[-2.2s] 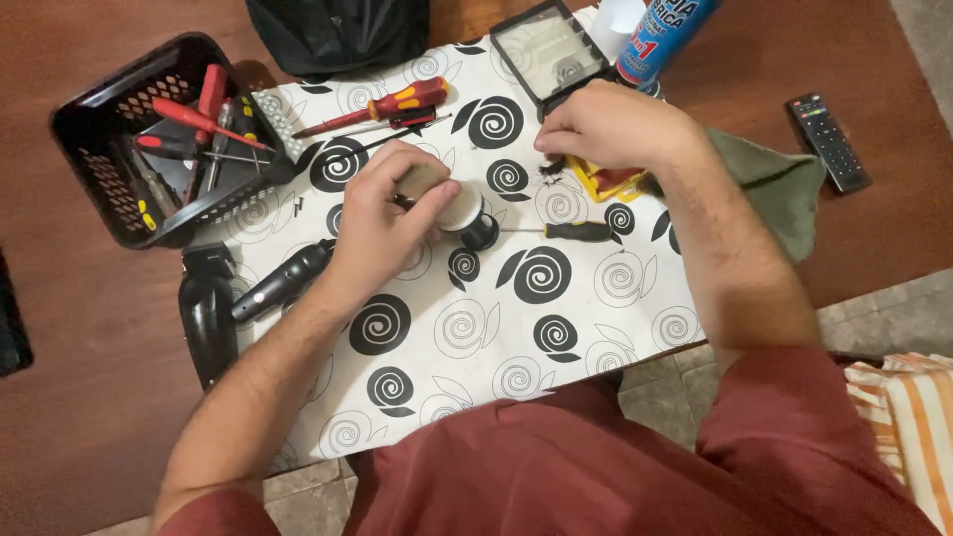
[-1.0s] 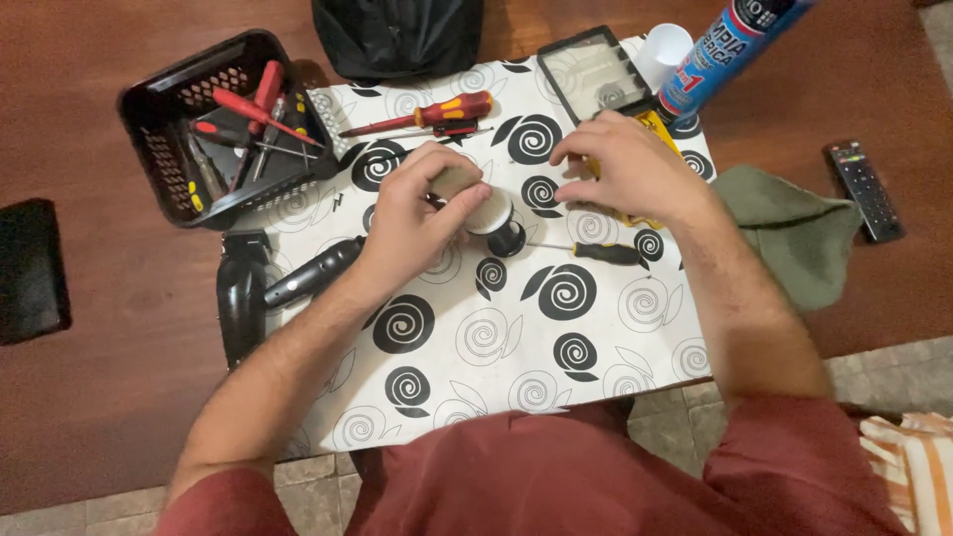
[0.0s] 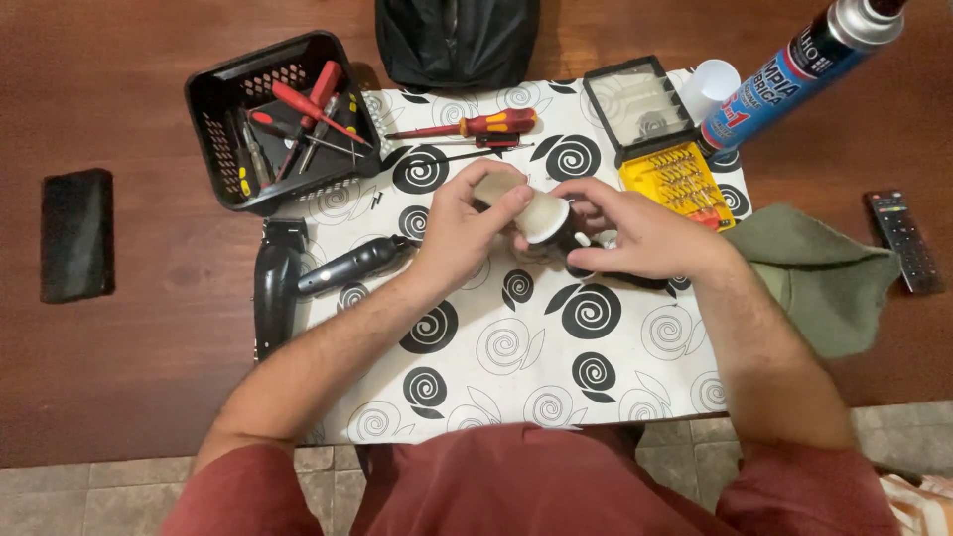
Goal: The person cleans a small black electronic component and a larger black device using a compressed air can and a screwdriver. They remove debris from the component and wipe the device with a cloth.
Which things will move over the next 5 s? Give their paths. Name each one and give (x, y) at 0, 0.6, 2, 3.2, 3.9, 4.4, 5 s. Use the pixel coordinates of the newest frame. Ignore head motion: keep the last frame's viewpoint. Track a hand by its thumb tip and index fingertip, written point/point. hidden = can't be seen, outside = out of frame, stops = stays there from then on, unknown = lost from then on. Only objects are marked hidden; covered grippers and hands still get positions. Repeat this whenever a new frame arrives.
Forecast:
black-handled brush with white bristles: (533, 216) (625, 167) (607, 182) (608, 179) (629, 162) (616, 175) (615, 177)
left hand: (528, 190)/(528, 181) (529, 214)/(530, 175) (526, 217)/(528, 167) (526, 219)/(524, 172) (520, 217)/(521, 171) (523, 224)/(512, 179) (521, 226)/(506, 190)
right hand: (566, 259)/(546, 192) (664, 167)/(683, 137) (597, 200)/(642, 166) (608, 195)/(650, 158) (630, 182)/(680, 142) (628, 196)/(661, 149) (623, 198)/(662, 148)

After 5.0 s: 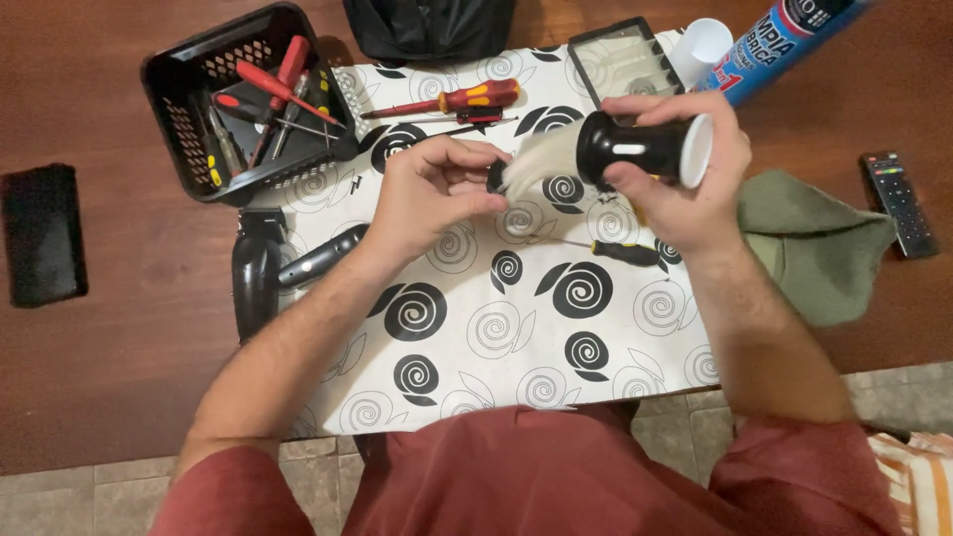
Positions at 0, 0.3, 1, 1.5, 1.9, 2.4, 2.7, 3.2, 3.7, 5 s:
black-handled brush with white bristles: (600, 150) (597, 161) (594, 171) (630, 151) (633, 146) (622, 151) (602, 157) (635, 144) (622, 167) (616, 158)
left hand: (505, 206)/(488, 168) (509, 205)/(499, 153) (500, 193)/(487, 143) (502, 197)/(491, 149) (501, 193)/(490, 147) (496, 189)/(484, 137) (496, 192)/(484, 138) (503, 196)/(489, 138) (502, 200)/(485, 133) (507, 216)/(499, 165)
right hand: (609, 173)/(649, 117) (605, 180)/(647, 133) (593, 195)/(637, 147) (645, 174)/(679, 120) (655, 167)/(686, 112) (623, 169)/(671, 126) (596, 171)/(644, 134) (641, 167)/(692, 116) (618, 195)/(646, 142) (597, 181)/(608, 118)

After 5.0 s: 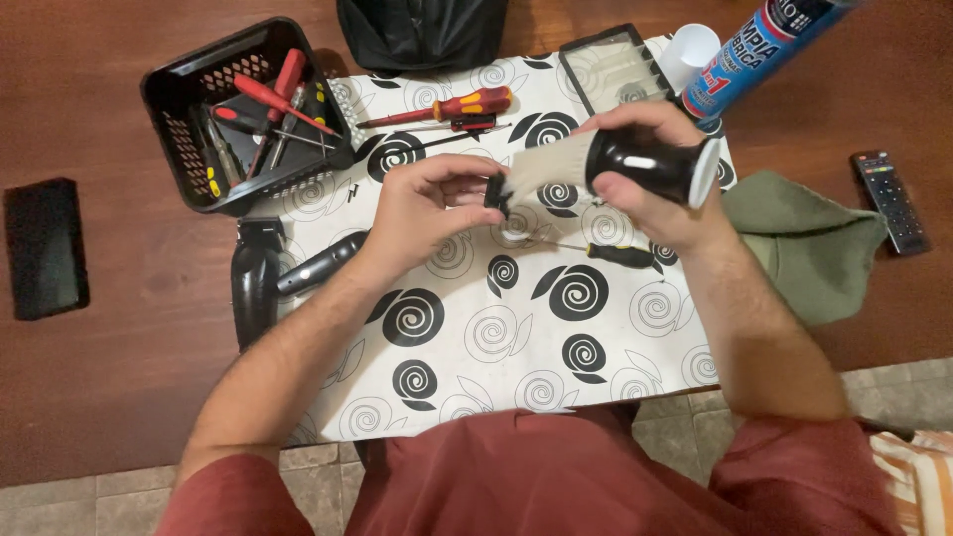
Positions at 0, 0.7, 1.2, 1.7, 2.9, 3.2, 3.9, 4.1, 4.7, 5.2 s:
black-handled brush with white bristles: (608, 161) (595, 161) (626, 166) (589, 183) (596, 178) (624, 173) (626, 161) (593, 170) (612, 166) (574, 180)
left hand: (503, 220)/(494, 170) (491, 211)/(484, 164) (496, 210)/(492, 163) (500, 217)/(496, 169) (506, 224)/(500, 181) (505, 221)/(499, 177) (503, 219)/(491, 155) stops
right hand: (590, 183)/(599, 122) (582, 181)/(587, 132) (611, 182)/(612, 119) (574, 201)/(572, 148) (584, 196)/(582, 147) (618, 187)/(609, 137) (609, 169)/(620, 117) (570, 178)/(583, 127) (592, 178)/(598, 126) (553, 191)/(560, 145)

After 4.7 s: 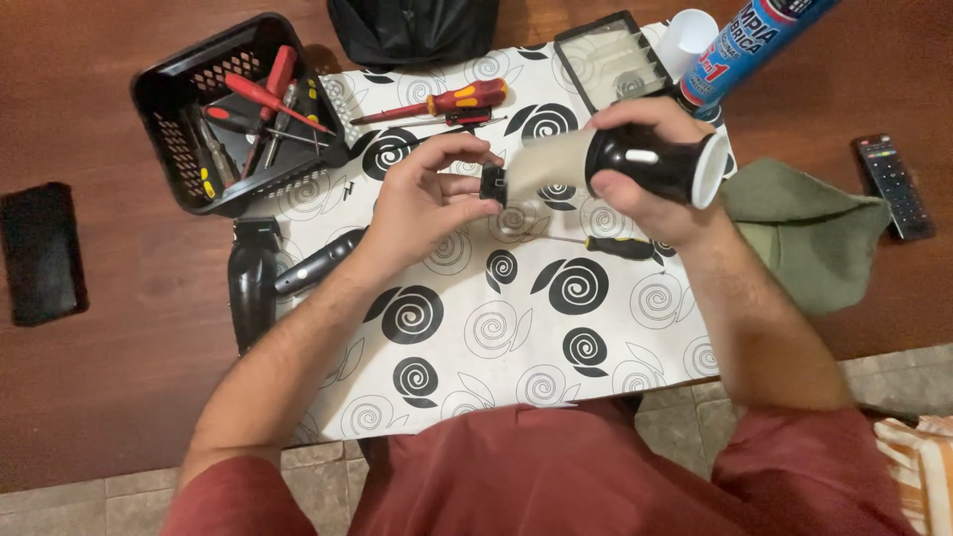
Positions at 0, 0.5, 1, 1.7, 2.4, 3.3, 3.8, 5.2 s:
black-handled brush with white bristles: (609, 161) (571, 175) (585, 162) (579, 171) (591, 202) (580, 205) (580, 206) (583, 190)
left hand: (494, 209)/(483, 146) (496, 210)/(489, 151) (494, 211)/(487, 150) (496, 215)/(488, 152) (486, 202)/(477, 156) (488, 205)/(473, 150) (481, 197)/(462, 142) (486, 210)/(470, 151)
right hand: (589, 173)/(595, 121) (549, 187)/(556, 141) (565, 170)/(576, 123) (560, 183)/(569, 138) (564, 232)/(572, 165) (540, 226)/(569, 181) (544, 224)/(564, 185) (546, 203)/(553, 168)

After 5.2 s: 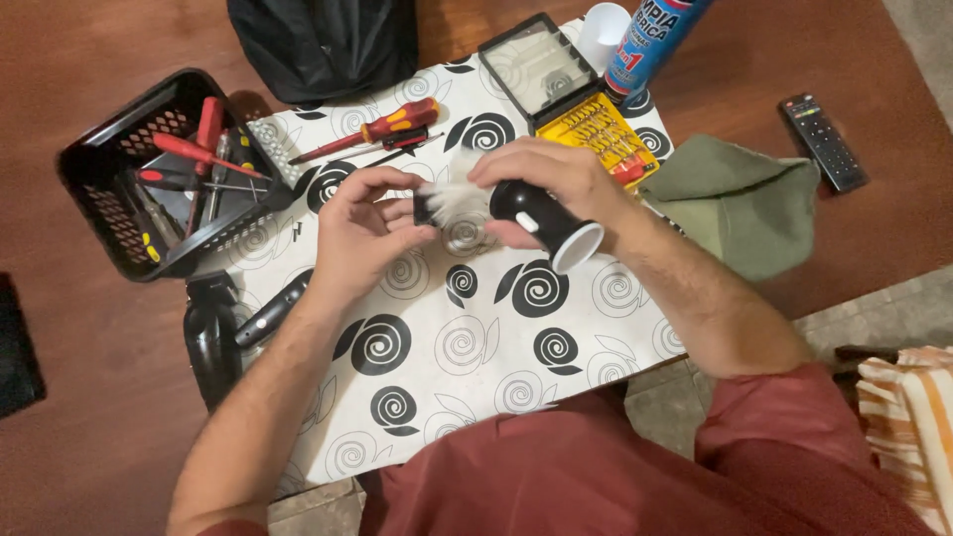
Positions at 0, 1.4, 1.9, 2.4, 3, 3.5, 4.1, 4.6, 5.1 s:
black-handled brush with white bristles: (512, 204) (732, 220) (726, 206) (739, 215) (743, 204) (701, 202) (692, 208) (617, 211) (616, 215)
small black clipper blade component: (424, 210) (600, 201) (605, 205) (603, 202) (599, 201) (590, 201) (576, 197) (513, 207) (502, 212)
left hand: (432, 232)/(406, 177) (599, 233)/(603, 168) (600, 236)/(604, 172) (603, 232)/(607, 170) (597, 229)/(599, 167) (587, 229)/(589, 168) (572, 225)/(574, 167) (521, 230)/(506, 174) (505, 235)/(487, 180)
right hand: (479, 222)/(479, 188) (685, 229)/(702, 191) (679, 212)/(707, 179) (694, 222)/(712, 187) (690, 205)/(717, 172) (658, 207)/(682, 175) (646, 221)/(662, 181) (577, 222)/(584, 191) (579, 235)/(584, 199)

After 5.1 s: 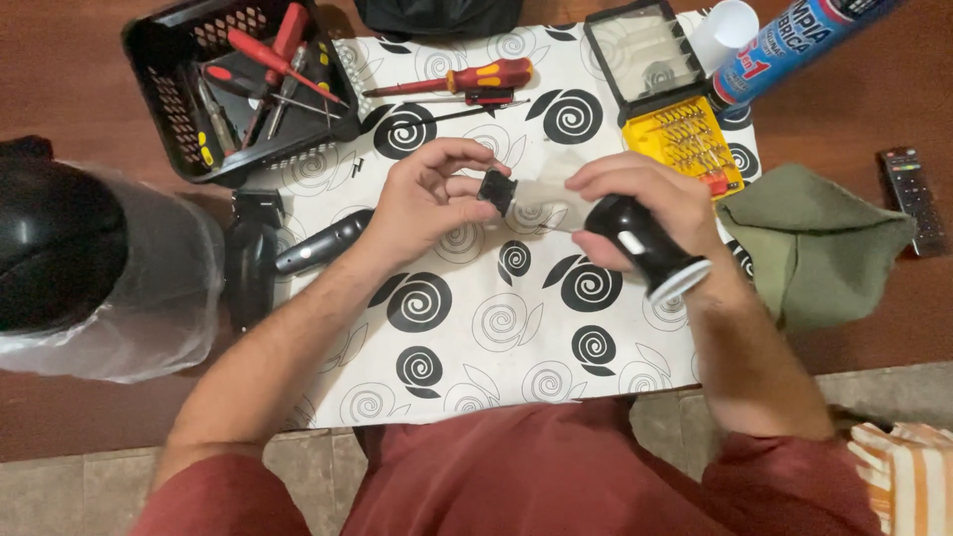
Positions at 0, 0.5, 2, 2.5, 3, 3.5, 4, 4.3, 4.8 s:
black-handled brush with white bristles: (609, 220) (580, 229) (590, 209) (633, 183) (588, 210) (591, 233) (633, 190) (588, 246) (634, 217)
small black clipper blade component: (497, 191) (495, 193) (494, 190) (487, 180) (486, 181) (494, 190) (508, 183) (496, 166) (506, 176)
left hand: (496, 215)/(489, 154) (501, 223)/(493, 159) (502, 216)/(491, 160) (491, 199)/(492, 149) (489, 201)/(485, 132) (502, 213)/(492, 142) (509, 211)/(492, 134) (495, 191)/(491, 137) (499, 200)/(503, 145)
right hand: (567, 233)/(580, 197) (544, 236)/(555, 203) (553, 216)/(567, 183) (590, 189)/(616, 151) (548, 215)/(563, 181) (550, 242)/(565, 204) (587, 194)/(617, 156) (544, 260)/(556, 227) (583, 228)/(603, 190)

